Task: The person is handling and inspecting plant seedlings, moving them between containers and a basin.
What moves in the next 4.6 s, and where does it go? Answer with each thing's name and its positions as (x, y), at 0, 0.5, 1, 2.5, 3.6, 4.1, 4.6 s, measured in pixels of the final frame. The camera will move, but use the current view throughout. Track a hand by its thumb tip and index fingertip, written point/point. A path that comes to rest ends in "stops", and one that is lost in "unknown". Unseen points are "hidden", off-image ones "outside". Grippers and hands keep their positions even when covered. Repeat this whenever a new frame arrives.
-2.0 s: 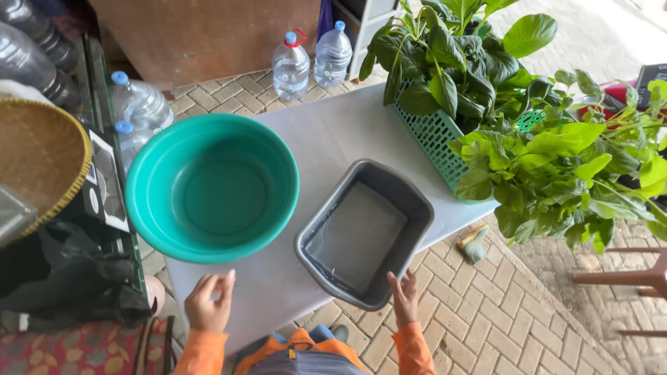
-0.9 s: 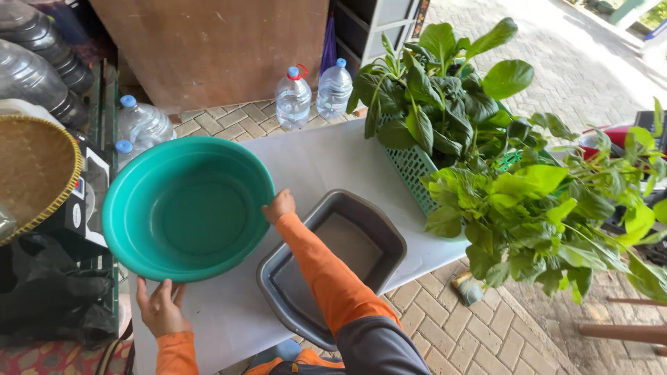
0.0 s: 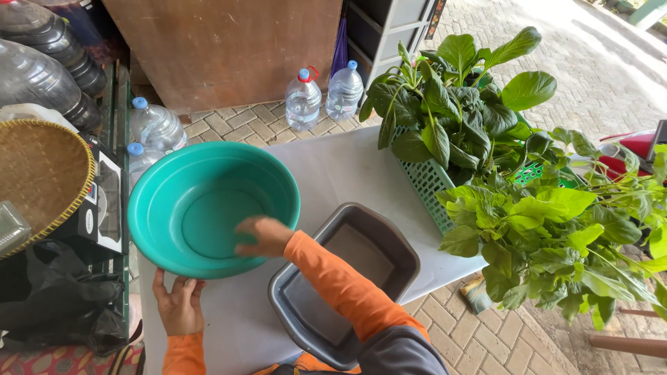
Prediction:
teal plastic basin: (214, 210) (226, 197) (250, 182) (354, 145) stops
gray rectangular tub: (344, 283) (344, 283) (344, 283) (345, 281) (359, 274) stops
left hand: (190, 280)/(162, 263) (219, 254)/(174, 231) (218, 246)/(183, 220) (276, 310)/(281, 325) (277, 302)/(258, 292) (456, 273)/(446, 244) (476, 262)/(467, 240)
right hand: (241, 248)/(240, 226) (245, 254)/(245, 245) (276, 214)/(273, 200) (404, 228)/(416, 221) (445, 282)/(442, 282) (549, 290)/(545, 285) outside

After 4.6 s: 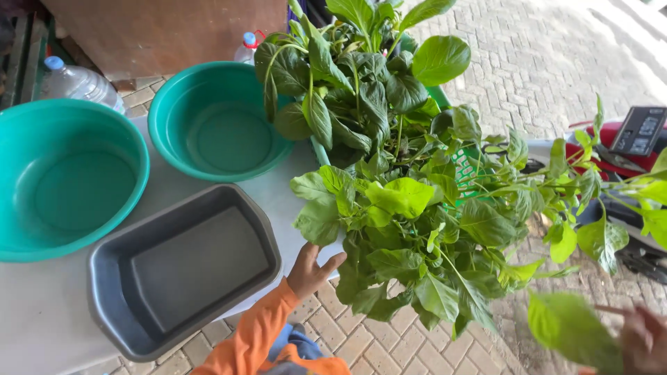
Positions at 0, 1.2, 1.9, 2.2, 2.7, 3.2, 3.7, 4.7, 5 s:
leafy seedling with roots: hidden hidden hidden hidden (408, 157) (385, 129) (230, 102) (130, 150) (135, 158)
bunch of light green leafy plants: (443, 229) (463, 192) (502, 181) (510, 184) (500, 175) (501, 185) (469, 212) (400, 170) (400, 170)
left hand: (345, 257)/(340, 233) (381, 190)/(373, 147) (386, 163)/(394, 135) (371, 195)/(371, 196) (386, 217)/(381, 198) (382, 205)/(385, 208) (303, 164)/(304, 136) (202, 131)/(209, 126) (190, 133)/(193, 126)
right hand: (623, 287)/(625, 274) (440, 202)/(446, 183) (461, 185)/(464, 175) (514, 184)/(515, 174) (460, 167)/(458, 152) (434, 184)/(449, 160) (389, 262)/(394, 233) (259, 127)/(251, 126) (264, 118)/(258, 120)

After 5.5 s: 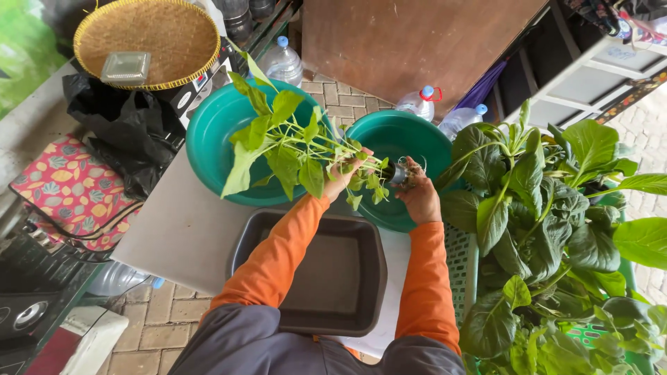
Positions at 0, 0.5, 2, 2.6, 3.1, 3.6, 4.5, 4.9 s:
leafy seedling with roots: (302, 146) (289, 148) (288, 147) (265, 137) (266, 139) (273, 142) (234, 134) (211, 161)
small black net pot: (400, 174) (391, 170) (400, 175) (364, 149) (363, 159) (368, 171) (420, 240) (422, 262)
left hand: (363, 157)/(369, 153) (357, 154)/(364, 151) (359, 155)/(364, 152) (329, 134)/(334, 132) (329, 142)/(335, 140) (336, 151)/(342, 149) (314, 142)/(324, 142) (300, 181)/(310, 177)
right hand: (416, 175)/(405, 160) (407, 170)/(399, 170) (418, 174)/(404, 180) (399, 182)/(398, 193) (378, 192)/(387, 196) (366, 191)/(377, 159) (416, 242)/(437, 235) (417, 263)/(437, 254)

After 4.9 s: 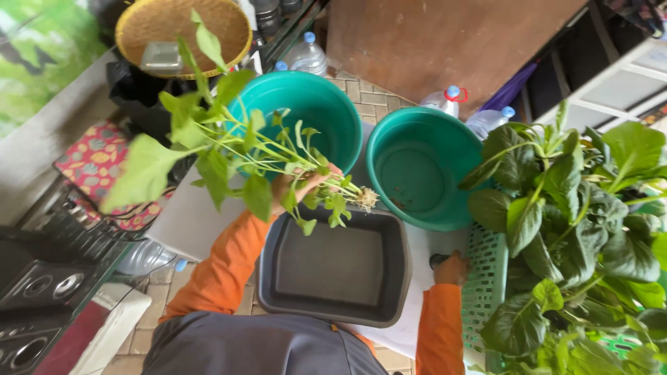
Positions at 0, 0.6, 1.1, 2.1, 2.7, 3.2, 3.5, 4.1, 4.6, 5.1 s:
leafy seedling with roots: (240, 151) (245, 188) (270, 193) (268, 174) (269, 167) (264, 170) (266, 170) (281, 176) (282, 181) (271, 177)
left hand: (324, 174)/(334, 171) (289, 217)/(304, 216) (292, 218)/(295, 211) (303, 225)/(307, 215) (305, 217)/(305, 217) (303, 215)/(299, 208) (304, 214)/(299, 207) (311, 227)/(310, 226) (312, 230)/(311, 227) (303, 221)/(304, 220)
right hand: (434, 263)/(455, 254) (350, 276)/(349, 256) (329, 258)/(340, 244) (316, 256)/(323, 236) (318, 244)/(322, 233) (315, 245)/(327, 238) (331, 250)/(336, 251) (311, 253)/(312, 242) (313, 255)/(315, 236) (331, 250)/(333, 235)

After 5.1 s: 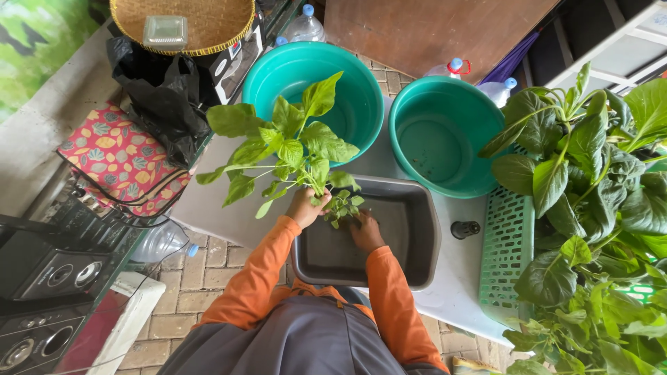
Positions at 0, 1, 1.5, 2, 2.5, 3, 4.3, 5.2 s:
leafy seedling with roots: (292, 154) (298, 165) (299, 175) (293, 176) (278, 159) (279, 162) (275, 170) (276, 174)
left hand: (329, 197)/(330, 195) (332, 208)/(336, 198) (331, 202)/(329, 181) (321, 187)/(318, 173) (314, 195)/(313, 191) (314, 196)/(315, 193) unknown
right hand: (352, 226)/(353, 211) (340, 224)/(343, 215) (336, 225)/(331, 210) (323, 212)/(317, 204) (340, 240)/(339, 236) (334, 238)/(339, 232) (364, 210)/(369, 212) (348, 233)/(355, 212)

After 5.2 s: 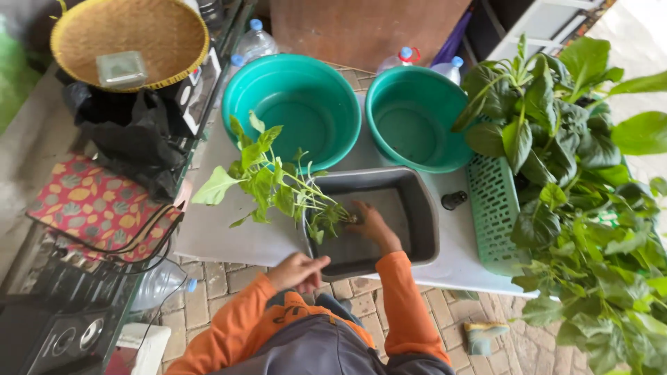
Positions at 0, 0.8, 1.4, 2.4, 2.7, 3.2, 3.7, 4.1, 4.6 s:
leafy seedling with roots: (274, 182) (276, 181) (266, 172) (271, 172) (270, 172) (277, 171) (281, 167) (292, 172) (293, 169)
left hand: (327, 261)/(319, 284) (301, 191)/(304, 195) (290, 180)/(298, 174) (299, 184)/(299, 172) (303, 185)/(305, 178) (311, 189)/(305, 169) (310, 184)/(312, 172) (331, 202)/(325, 175) (329, 189)/(327, 178)
right hand: (352, 224)/(354, 203) (341, 224)/(340, 215) (335, 223)/(342, 220) (358, 215)/(358, 212) (345, 208)/(343, 204) (323, 220)/(322, 215) (325, 215)/(327, 209) (335, 214)/(336, 216) (337, 216)/(334, 218)

